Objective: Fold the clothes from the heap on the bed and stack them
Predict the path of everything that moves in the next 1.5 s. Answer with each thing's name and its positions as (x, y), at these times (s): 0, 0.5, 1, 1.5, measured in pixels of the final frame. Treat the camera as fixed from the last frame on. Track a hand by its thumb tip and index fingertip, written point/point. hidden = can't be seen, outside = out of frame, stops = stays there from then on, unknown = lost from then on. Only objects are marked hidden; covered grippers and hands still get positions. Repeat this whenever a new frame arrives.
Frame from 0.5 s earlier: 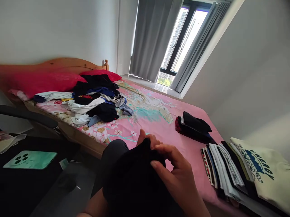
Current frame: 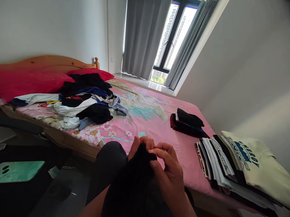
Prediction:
black garment: (135, 184) (154, 177) (162, 184) (164, 172)
right hand: (154, 160)/(151, 154) (164, 151)/(162, 140) (169, 161)/(165, 151) (178, 158)/(178, 149)

